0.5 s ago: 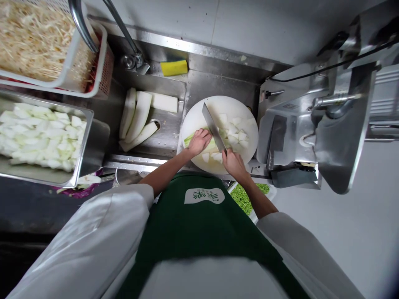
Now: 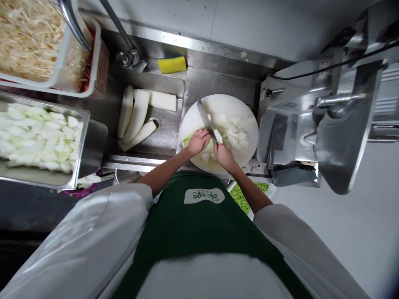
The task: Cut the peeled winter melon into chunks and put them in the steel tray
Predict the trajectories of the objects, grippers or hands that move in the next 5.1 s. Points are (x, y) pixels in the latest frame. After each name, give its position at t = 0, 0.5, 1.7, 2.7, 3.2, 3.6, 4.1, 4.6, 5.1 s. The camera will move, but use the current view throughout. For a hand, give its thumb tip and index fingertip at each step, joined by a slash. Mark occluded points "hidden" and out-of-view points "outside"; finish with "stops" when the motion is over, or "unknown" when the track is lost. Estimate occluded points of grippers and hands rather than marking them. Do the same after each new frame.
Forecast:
steel cleaver with black handle: (206, 121) (213, 134) (211, 134) (209, 133) (207, 125) (200, 122) (205, 132) (203, 126) (199, 124)
left hand: (211, 140)/(211, 139) (210, 140)/(211, 140) (208, 141)/(209, 140) (207, 141)/(208, 140) (206, 142)/(207, 142) (205, 142)/(207, 141) (204, 143)/(207, 142) stops
right hand: (216, 146)/(217, 149) (222, 158)/(226, 159) (220, 158)/(223, 158) (217, 156)/(219, 158) (216, 150)/(218, 152) (210, 148)/(211, 151) (214, 157)/(216, 159) (212, 149)/(215, 152) (208, 147)/(210, 150)

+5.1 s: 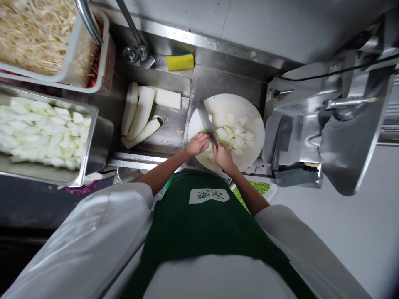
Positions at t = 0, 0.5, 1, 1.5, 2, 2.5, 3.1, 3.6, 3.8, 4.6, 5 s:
steel cleaver with black handle: (207, 123) (211, 132) (210, 134) (211, 126) (204, 127) (210, 127) (203, 125) (207, 134) (202, 125) (214, 133) (209, 124)
right hand: (216, 146)/(217, 149) (219, 157)/(221, 159) (221, 160)/(223, 163) (217, 146)/(219, 150) (212, 152)/(213, 155) (218, 149)/(220, 152) (212, 148)/(213, 152) (215, 159)/(217, 161) (210, 150)/(211, 154) (221, 159)/(223, 161) (216, 148)/(217, 149)

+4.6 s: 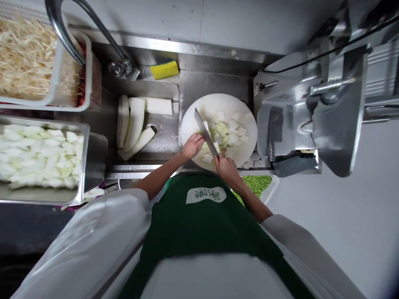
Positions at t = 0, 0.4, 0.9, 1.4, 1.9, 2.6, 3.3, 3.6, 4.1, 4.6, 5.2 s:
steel cleaver with black handle: (206, 134) (200, 125) (198, 123) (197, 125) (201, 133) (196, 129) (192, 124) (194, 132) (201, 128) (163, 134) (70, 163)
left hand: (205, 142)/(206, 142) (203, 143)/(205, 142) (202, 143)/(205, 142) (200, 144)/(204, 143) (200, 145)/(204, 143) (198, 146)/(203, 144) (197, 146)/(201, 146) (196, 146)/(201, 145) (194, 145)/(197, 145) (201, 166)/(204, 145) (74, 175)/(47, 156)
right hand: (216, 158)/(219, 160) (210, 147)/(212, 149) (207, 147)/(209, 150) (207, 148)/(208, 151) (210, 157)/(213, 160) (205, 152)/(209, 155) (202, 147)/(205, 150) (205, 155)/(208, 157) (213, 151)/(216, 154) (210, 155)/(215, 149) (103, 157)/(101, 150)

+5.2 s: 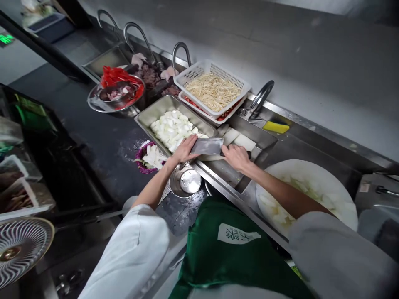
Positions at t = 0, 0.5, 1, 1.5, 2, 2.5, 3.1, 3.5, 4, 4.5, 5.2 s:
steel cleaver with black handle: (208, 147) (365, 189) (347, 276) (312, 237) (313, 222) (310, 210) (191, 131) (192, 135) (320, 226) (330, 238) (304, 203)
pile of winter melon chunks: (300, 195) (300, 195) (295, 196) (293, 195) (291, 195) (286, 194) (182, 138) (304, 190) (304, 190) (312, 194) (294, 188)
left hand: (200, 154)/(197, 136) (259, 207)/(265, 194) (300, 226)/(303, 208) (313, 231)/(311, 207) (313, 231)/(313, 215) (310, 225)/(316, 208) (183, 127)/(177, 122) (173, 123)/(172, 120) (256, 158)/(258, 154) (303, 204)/(302, 186) (317, 215)/(314, 200)
right hand: (226, 156)/(227, 151) (348, 223)/(350, 231) outside (310, 245)/(306, 252) (306, 242)/(298, 248) (299, 239)/(292, 246) (192, 145)/(193, 149) (200, 155)/(206, 160) (315, 239)/(308, 249) (324, 247)/(319, 251) (292, 217)/(288, 214)

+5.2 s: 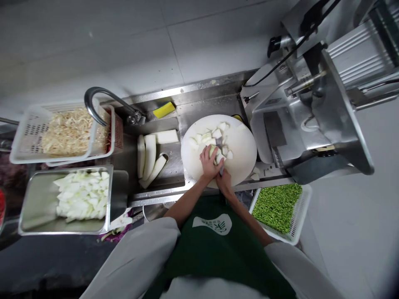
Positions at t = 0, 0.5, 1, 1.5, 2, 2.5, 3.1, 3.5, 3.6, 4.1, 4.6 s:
steel cleaver with black handle: (218, 154) (190, 152) (69, 198) (124, 183) (289, 257) (273, 261) (277, 257) (275, 256) (274, 256) (261, 210) (249, 168)
pile of winter melon chunks: (213, 145) (203, 154) (90, 193) (213, 139) stops
left hand: (224, 159)/(218, 149) (195, 168)/(192, 154) (47, 201)/(44, 199) (62, 189)/(71, 180) (250, 182)/(255, 184) unknown
right hand: (218, 172)/(217, 172) (193, 180)/(196, 176) (81, 203)/(83, 203) (138, 191)/(140, 195) (278, 273)/(275, 281) (268, 276)/(259, 279) (273, 271)/(263, 274) stops

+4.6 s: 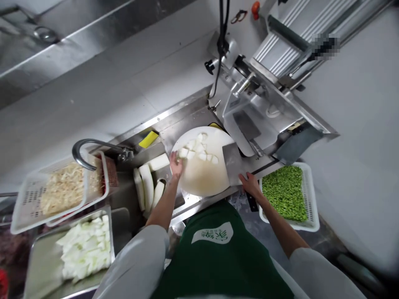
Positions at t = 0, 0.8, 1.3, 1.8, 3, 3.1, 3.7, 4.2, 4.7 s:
steel cleaver with black handle: (234, 165) (219, 142) (204, 157) (206, 161) (88, 258) (102, 244) (217, 197) (219, 152) (193, 160)
pile of winter melon chunks: (197, 150) (200, 151) (199, 154) (207, 155) (185, 151) (185, 151) (185, 151) (191, 147) (190, 154)
left hand: (181, 158)/(177, 151) (192, 149)/(190, 139) (209, 162)/(200, 152) (213, 168)/(210, 155) (60, 268)/(63, 264) (47, 281)/(54, 272) (173, 174)/(167, 161) (193, 150)/(195, 143) (198, 158)/(190, 150)
right hand: (239, 175)/(243, 180) (223, 149)/(228, 151) (208, 166)/(207, 170) (214, 172)/(210, 172) (92, 255)/(101, 258) (110, 244)/(121, 246) (217, 210)/(224, 216) (223, 161)/(225, 165) (198, 167)/(200, 169)

